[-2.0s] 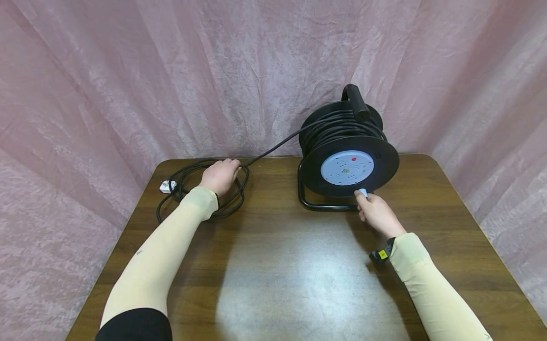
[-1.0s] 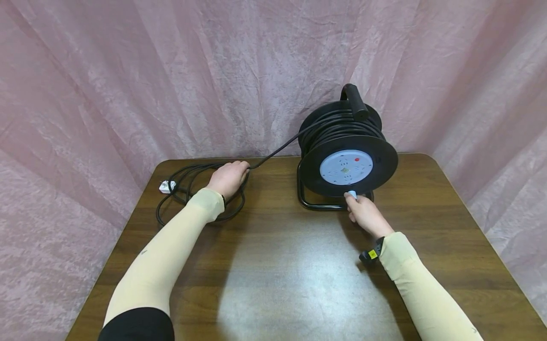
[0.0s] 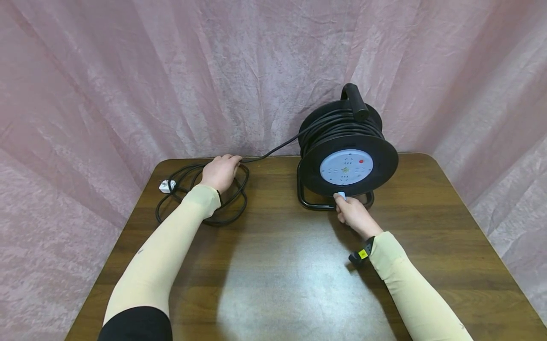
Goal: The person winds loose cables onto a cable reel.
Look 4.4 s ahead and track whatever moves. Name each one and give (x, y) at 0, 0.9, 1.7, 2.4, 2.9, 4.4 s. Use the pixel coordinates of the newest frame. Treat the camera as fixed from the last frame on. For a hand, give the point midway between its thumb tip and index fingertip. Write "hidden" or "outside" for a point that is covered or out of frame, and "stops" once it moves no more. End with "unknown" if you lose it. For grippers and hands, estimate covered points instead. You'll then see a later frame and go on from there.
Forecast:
left hand: (238, 163) (221, 166) (223, 166) (228, 165) (231, 163) (234, 163)
right hand: (333, 203) (321, 203) (316, 200) (310, 198) (306, 195) (300, 183)

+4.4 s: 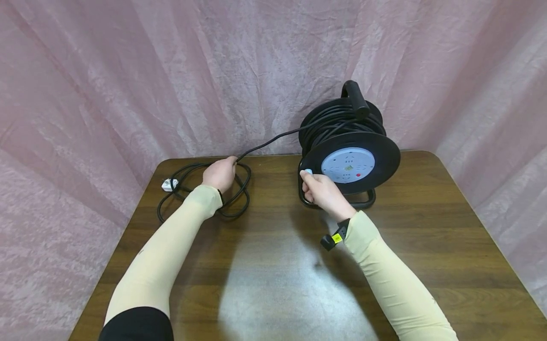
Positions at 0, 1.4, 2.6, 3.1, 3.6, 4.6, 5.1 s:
left hand: (234, 162) (238, 163) (239, 165) (245, 160) (254, 165) (266, 179) (266, 184)
right hand: (300, 182) (308, 166) (329, 155) (340, 152) (357, 151) (374, 156) (382, 163)

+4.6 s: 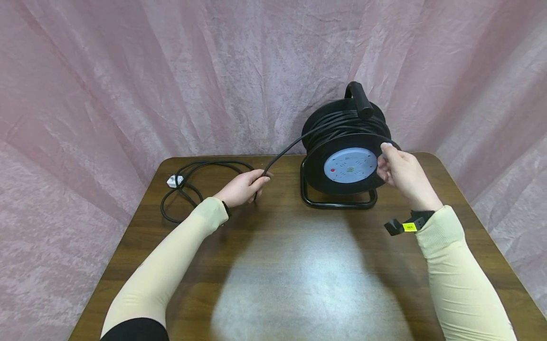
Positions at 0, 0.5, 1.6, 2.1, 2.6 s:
right hand: (378, 156) (385, 163) (382, 182) (378, 187) (369, 194)

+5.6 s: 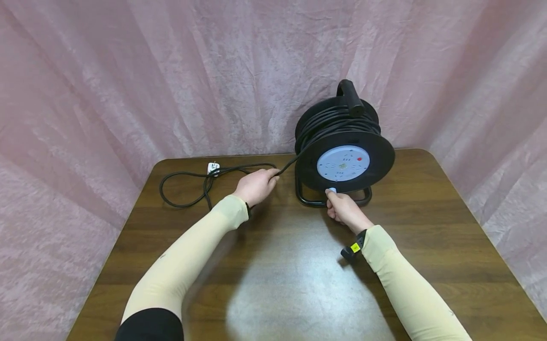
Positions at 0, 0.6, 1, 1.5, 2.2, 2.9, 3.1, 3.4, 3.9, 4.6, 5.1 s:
black cable with white plug: (221, 181) (222, 181) (223, 184) (226, 190) (234, 194) (242, 193) stops
left hand: (276, 175) (275, 174) (268, 187) (266, 216) (279, 170) (252, 164) (241, 163) (227, 170) (219, 170) (224, 170) (230, 173)
right hand: (324, 199) (317, 198) (316, 199) (309, 196) (303, 193) (299, 189) (299, 189) (299, 188) (298, 187) (295, 179) (297, 172)

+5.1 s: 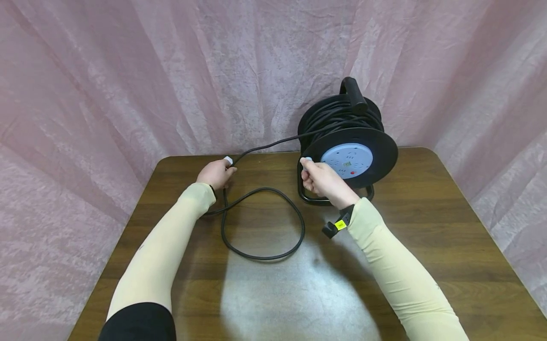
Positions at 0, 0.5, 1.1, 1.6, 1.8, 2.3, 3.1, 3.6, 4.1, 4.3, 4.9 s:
black cable with white plug: (244, 195) (241, 200) (238, 202) (233, 193) (231, 193) (236, 192) (236, 192) (236, 189) (234, 186) (233, 182) (233, 181)
left hand: (233, 172) (237, 177) (233, 203) (225, 200) (226, 199) (234, 199) (236, 193) (235, 195) (234, 192) (232, 187) (232, 187)
right hand: (300, 170) (304, 162) (307, 160) (308, 160) (313, 156) (333, 148) (349, 145) (355, 149) (364, 152) (367, 153) (373, 159)

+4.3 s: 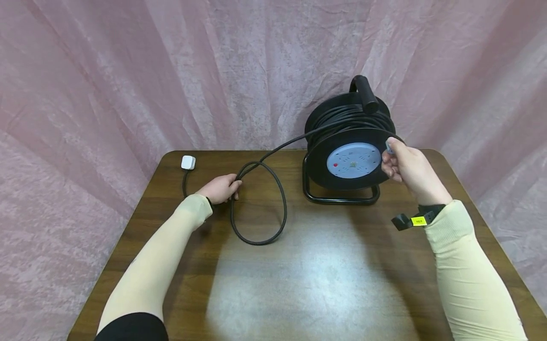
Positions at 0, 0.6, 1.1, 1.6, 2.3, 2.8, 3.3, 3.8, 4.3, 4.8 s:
black cable with white plug: (239, 181) (240, 180) (244, 182) (247, 177) (251, 170) (253, 169) (258, 171) (248, 166) (246, 181) (239, 195)
left hand: (239, 186) (239, 187) (245, 189) (249, 182) (255, 168) (260, 164) (257, 172) (236, 162) (239, 172) (239, 179)
right hand: (381, 151) (387, 157) (390, 168) (387, 176) (381, 184) (375, 189) (365, 194) (353, 197) (351, 197) (349, 198)

